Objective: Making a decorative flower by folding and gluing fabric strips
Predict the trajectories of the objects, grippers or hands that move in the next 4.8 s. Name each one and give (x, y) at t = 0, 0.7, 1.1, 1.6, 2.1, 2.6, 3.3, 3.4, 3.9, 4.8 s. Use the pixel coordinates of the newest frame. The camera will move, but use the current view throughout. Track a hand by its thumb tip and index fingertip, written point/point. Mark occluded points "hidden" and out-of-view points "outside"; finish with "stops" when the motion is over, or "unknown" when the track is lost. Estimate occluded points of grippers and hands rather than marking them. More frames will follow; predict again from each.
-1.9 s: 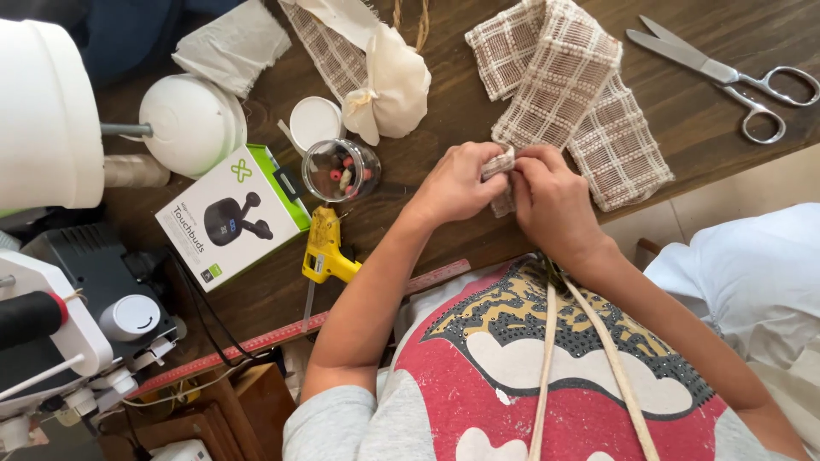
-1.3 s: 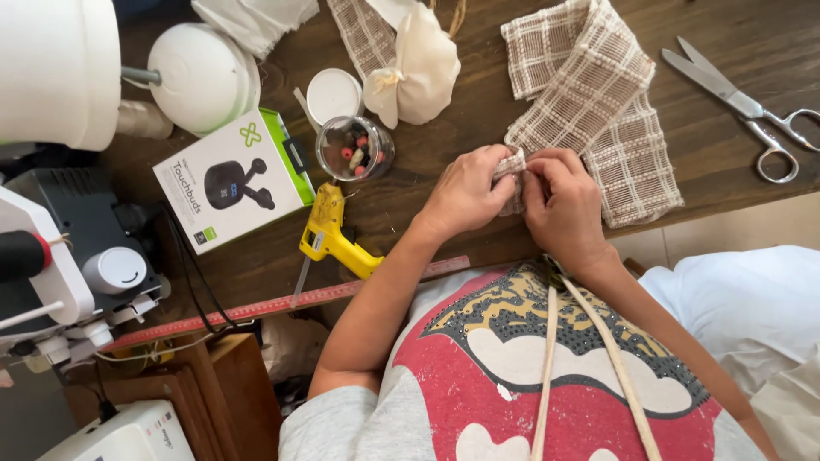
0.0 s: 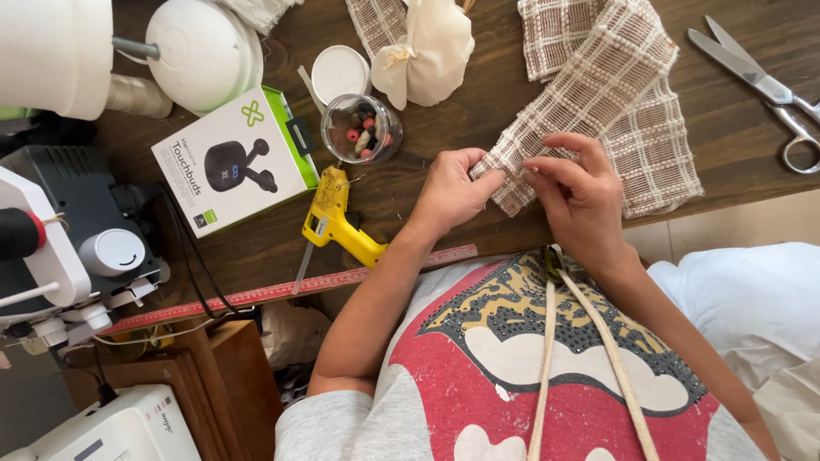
silver metal scissors: (773, 90) (773, 90) (773, 90) (773, 90) (766, 55) (549, 207) (541, 214) (543, 211) (536, 195) (551, 211)
wooden bead on twine: hidden (533, 160) (518, 158) (527, 154) (526, 153) (529, 153) (530, 154) (532, 153) (533, 153) (522, 148)
right hand: (531, 169)/(528, 163) (516, 176)/(519, 177) (512, 178)/(516, 177) (713, 96)/(791, 28) (769, 87)/(768, 68) (539, 217)/(547, 210) (526, 214)/(530, 213) (526, 215)/(529, 215) (521, 201)/(521, 208) (524, 181)/(532, 190)

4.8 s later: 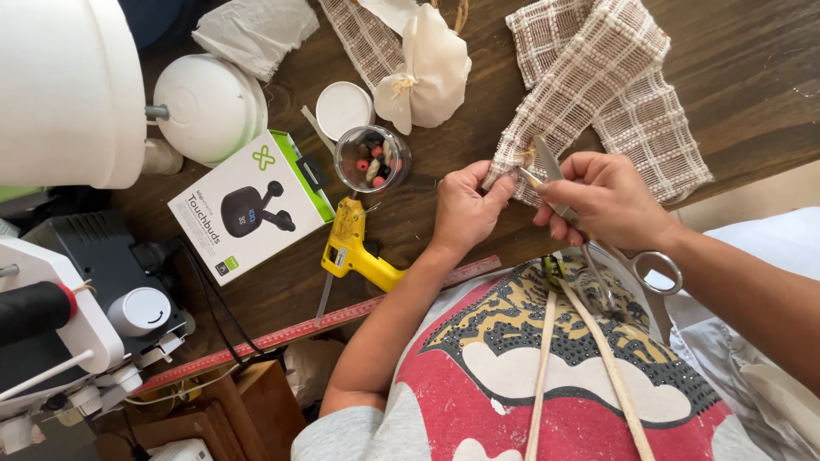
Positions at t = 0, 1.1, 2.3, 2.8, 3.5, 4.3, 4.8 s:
silver metal scissors: (571, 215) (578, 205) (743, 81) stops
left hand: (513, 177)/(512, 182) (515, 177)/(506, 189) (504, 172)/(502, 181) (509, 175)/(504, 179) (514, 180)/(509, 183) (498, 193)/(524, 169) (529, 175)/(522, 158)
right hand: (538, 189)/(547, 196) (547, 188)/(565, 201) (517, 162)/(523, 159) (541, 165)/(537, 173) (528, 169)/(539, 171) (522, 164)/(532, 168) (544, 170)/(538, 172)

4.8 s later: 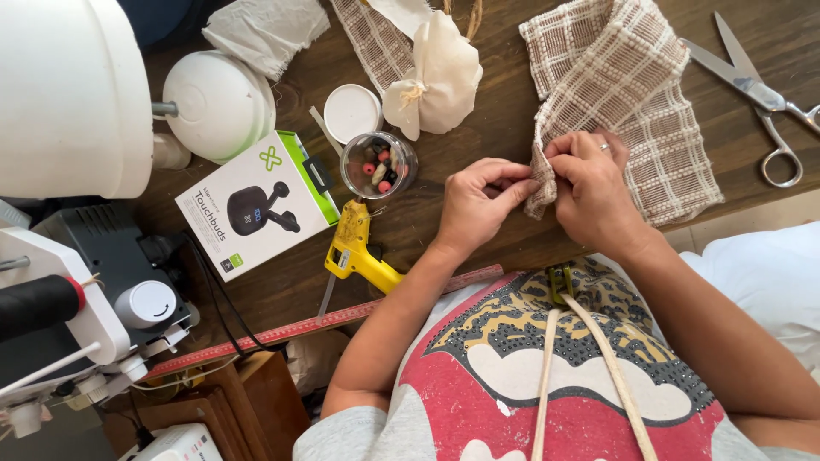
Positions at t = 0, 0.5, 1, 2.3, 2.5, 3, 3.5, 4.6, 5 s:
brown plaid fabric strip: (620, 79) (606, 78) (595, 79) (609, 79) (610, 81) (610, 82) (606, 82) (601, 88) (602, 90)
left hand: (537, 184)/(530, 167) (538, 188)/(531, 167) (536, 183)/(532, 166) (517, 180)/(515, 184) (520, 180)/(520, 182) (511, 183)/(516, 175) (533, 194)/(523, 172) (508, 174)/(505, 171) (502, 175)/(501, 173)
right hand: (553, 178)/(547, 180) (552, 177)/(552, 181) (545, 177)/(542, 183) (537, 173)/(545, 178) (539, 177)/(541, 178) (538, 177)/(540, 175) (537, 173)/(538, 173) (519, 173)/(521, 170) (517, 175)/(524, 176)

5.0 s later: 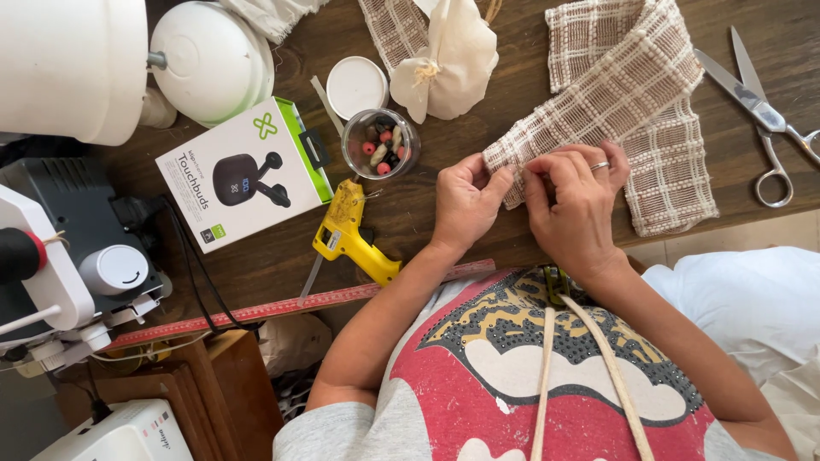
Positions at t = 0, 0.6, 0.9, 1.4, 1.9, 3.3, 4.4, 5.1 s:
left hand: (508, 168)/(507, 166) (509, 170)/(508, 165) (511, 171)/(510, 163) (514, 177)/(520, 161) (520, 186)/(525, 168) (517, 172)/(510, 179) (502, 182)/(510, 182) (506, 177)/(506, 180)
right hand: (526, 169)/(533, 171) (526, 168)/(531, 171) (529, 170)/(533, 172) (529, 168)/(535, 170) (538, 165)/(530, 161) (544, 170)/(526, 173) (531, 172)/(517, 181) (535, 172)/(521, 178)

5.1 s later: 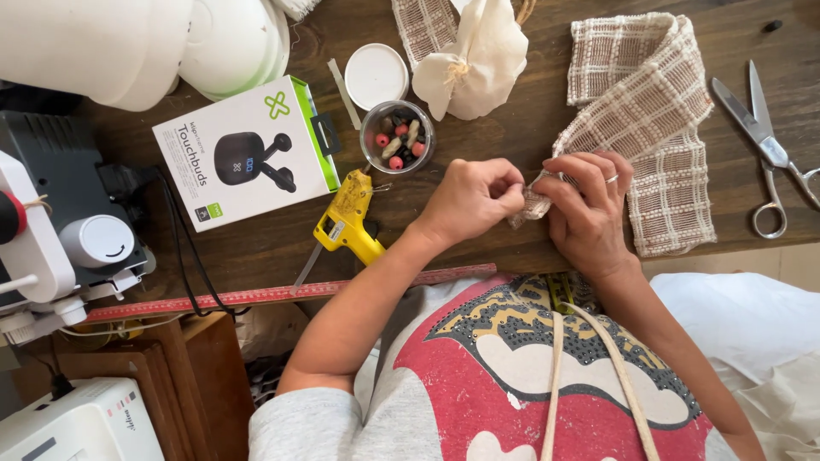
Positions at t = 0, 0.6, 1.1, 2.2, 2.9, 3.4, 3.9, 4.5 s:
wooden bead on twine: hidden (557, 192) (549, 180) (545, 189) (534, 194) (540, 196) (536, 196) (522, 196)
left hand: (521, 185)/(520, 188) (515, 196)/(520, 185) (501, 199)/(507, 193) (507, 192)/(501, 200) (489, 179)/(500, 187) (507, 182)/(521, 186) (501, 191)/(521, 184) (493, 182)/(497, 183)
right hand: (553, 184)/(538, 188) (548, 197)/(556, 159) (556, 194)/(550, 165) (541, 189)/(547, 177) (532, 205)/(543, 172) (528, 204)/(543, 187) (535, 217)/(558, 189) (542, 206)/(544, 206)

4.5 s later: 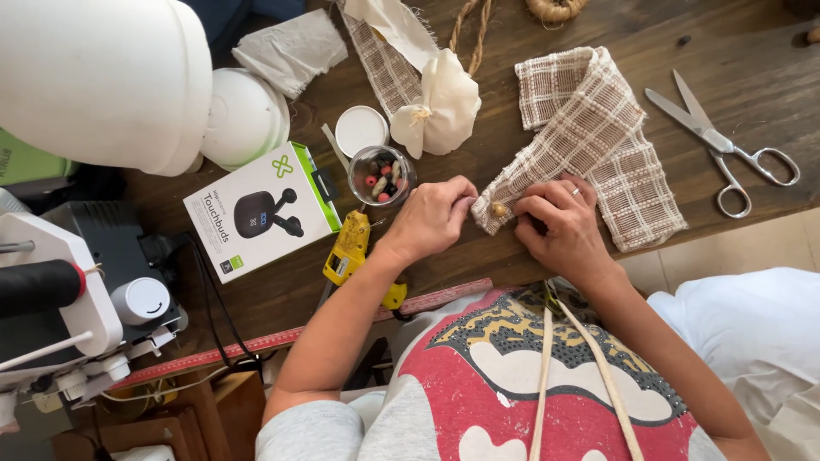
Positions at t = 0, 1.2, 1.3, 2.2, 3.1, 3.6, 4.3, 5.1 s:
brown plaid fabric strip: (584, 125) (579, 129) (581, 128) (581, 122) (601, 120) (595, 115) (600, 113) (589, 117)
left hand: (469, 201)/(474, 202) (486, 202)/(485, 201) (498, 204)/(497, 202) (533, 204)/(535, 199) (556, 193)/(550, 195) (546, 200)/(546, 200) (550, 203)/(552, 210) (540, 210)/(542, 204)
right hand: (518, 217)/(519, 216) (499, 224)/(514, 201) (508, 235)/(519, 188) (554, 206)/(558, 197) (566, 206)/(568, 200) (570, 209)/(574, 208) (561, 227)/(549, 226) (550, 199)/(550, 199)

